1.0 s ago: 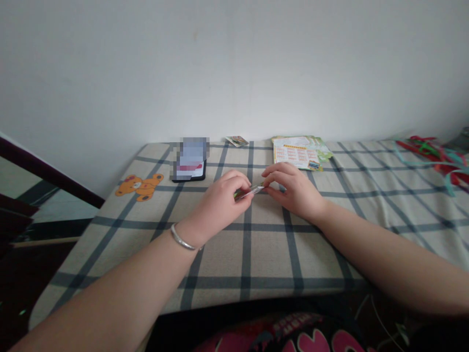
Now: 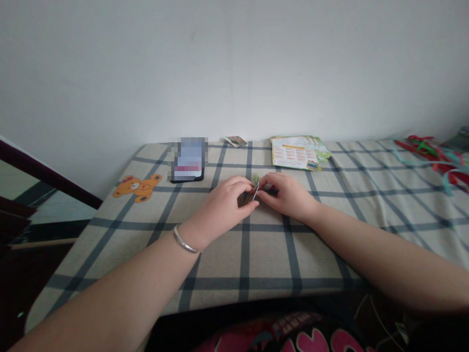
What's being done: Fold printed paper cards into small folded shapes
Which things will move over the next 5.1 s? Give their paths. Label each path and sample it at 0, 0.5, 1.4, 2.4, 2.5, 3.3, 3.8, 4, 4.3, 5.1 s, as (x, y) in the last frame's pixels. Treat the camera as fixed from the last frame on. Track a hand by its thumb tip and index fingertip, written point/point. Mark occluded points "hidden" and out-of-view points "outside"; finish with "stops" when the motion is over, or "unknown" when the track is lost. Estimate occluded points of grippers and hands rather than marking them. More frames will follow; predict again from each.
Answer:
left hand: (255, 201)/(256, 196) (249, 197)/(260, 191) (245, 187)/(251, 184) (249, 195)/(243, 199) (249, 193)/(241, 197) (250, 195)/(250, 188) (248, 191)/(248, 187) (247, 191)/(249, 188) (249, 190)/(250, 189) (249, 187)/(248, 185)
right hand: (259, 194)/(259, 192) (259, 193)/(262, 190) (265, 184)/(267, 186) (262, 194)/(261, 193) (263, 191)/(262, 190) (260, 192)/(261, 191) (264, 187)/(266, 185) stops

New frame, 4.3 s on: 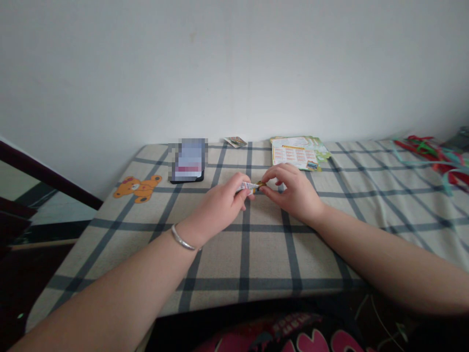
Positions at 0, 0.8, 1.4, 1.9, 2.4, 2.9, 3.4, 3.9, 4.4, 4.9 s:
left hand: (248, 191)/(250, 190) (248, 188)/(248, 186) (248, 192)/(250, 190) (249, 193)/(250, 191) (248, 193)/(247, 194) (247, 192)/(246, 193) (247, 192)/(247, 192) (250, 195)/(249, 193) (252, 196)/(247, 198) (245, 190)/(240, 195)
right hand: (263, 188)/(264, 185) (262, 186)/(262, 185) (261, 189)/(261, 189) (261, 190)/(262, 192) (260, 193)/(263, 193) (259, 193)/(262, 194) (259, 192)/(263, 192) (258, 197)/(256, 189) (258, 196)/(263, 200) (262, 191)/(267, 196)

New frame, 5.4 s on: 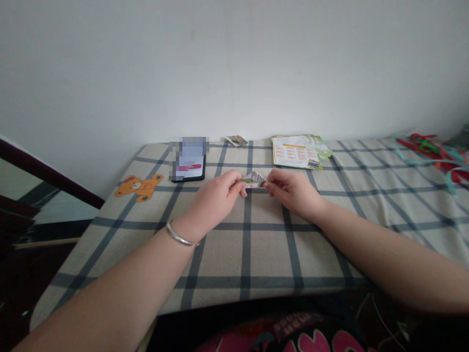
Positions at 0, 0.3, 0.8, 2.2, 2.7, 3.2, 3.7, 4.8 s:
folded printed paper card: (254, 179) (254, 177) (255, 175) (251, 189) (255, 190) (255, 191) stops
left hand: (243, 184)/(242, 192) (242, 183)/(239, 190) (238, 178)/(240, 176) (249, 192)/(249, 194) (250, 191)/(249, 193) stops
right hand: (266, 185)/(271, 192) (268, 183)/(271, 188) (268, 181)/(272, 187) (262, 192)/(262, 192) (263, 186)/(262, 195) stops

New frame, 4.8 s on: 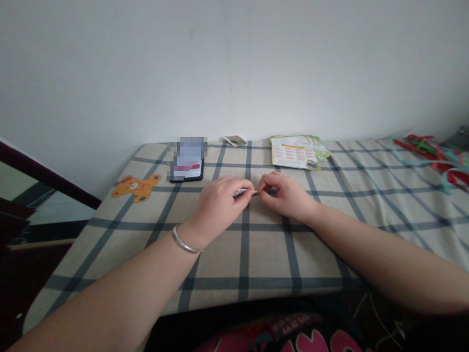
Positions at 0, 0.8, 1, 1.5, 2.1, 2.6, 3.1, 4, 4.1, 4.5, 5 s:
right hand: (263, 195)/(261, 198) (267, 187)/(266, 190) (268, 182)/(266, 185) (267, 181)/(263, 177) (266, 182)/(264, 179) (264, 184)/(264, 186) (262, 188)/(260, 189) (261, 185)/(262, 191) (262, 182)/(263, 191) (261, 182)/(263, 189) (258, 191)/(263, 192)

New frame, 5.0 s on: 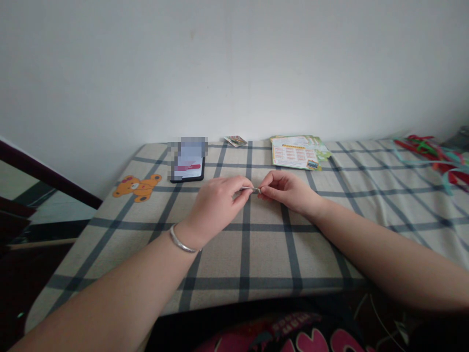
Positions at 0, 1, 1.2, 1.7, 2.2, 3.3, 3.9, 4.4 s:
left hand: (248, 191)/(250, 191) (250, 194)/(252, 198) (249, 192)/(251, 196) (249, 189)/(251, 190) (242, 182)/(246, 179) (256, 197)/(252, 181) (254, 194)/(253, 181) (252, 194)/(252, 182)
right hand: (259, 191)/(264, 192) (259, 200)/(261, 199) (260, 199)/(264, 197) (261, 193)/(265, 191) (267, 175)/(272, 176) (257, 191)/(257, 182) (256, 191)/(253, 180) (258, 191)/(255, 178)

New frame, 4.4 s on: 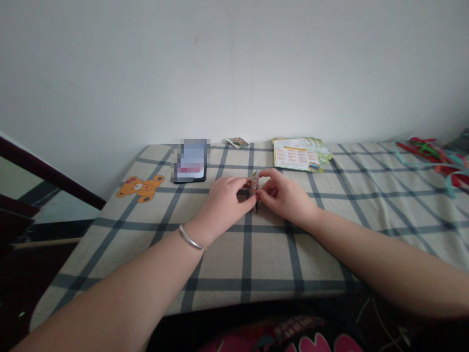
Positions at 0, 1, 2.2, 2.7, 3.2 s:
folded printed paper card: (255, 188) (256, 191) (258, 195) (257, 198) (255, 199)
left hand: (254, 196)/(254, 184) (253, 196)/(257, 184) (254, 198)/(254, 192) (249, 196)/(256, 191) (248, 197)/(253, 194)
right hand: (260, 193)/(257, 180) (261, 189)/(261, 186) (267, 194)/(268, 194) (269, 196)/(266, 200) (267, 201)/(264, 203)

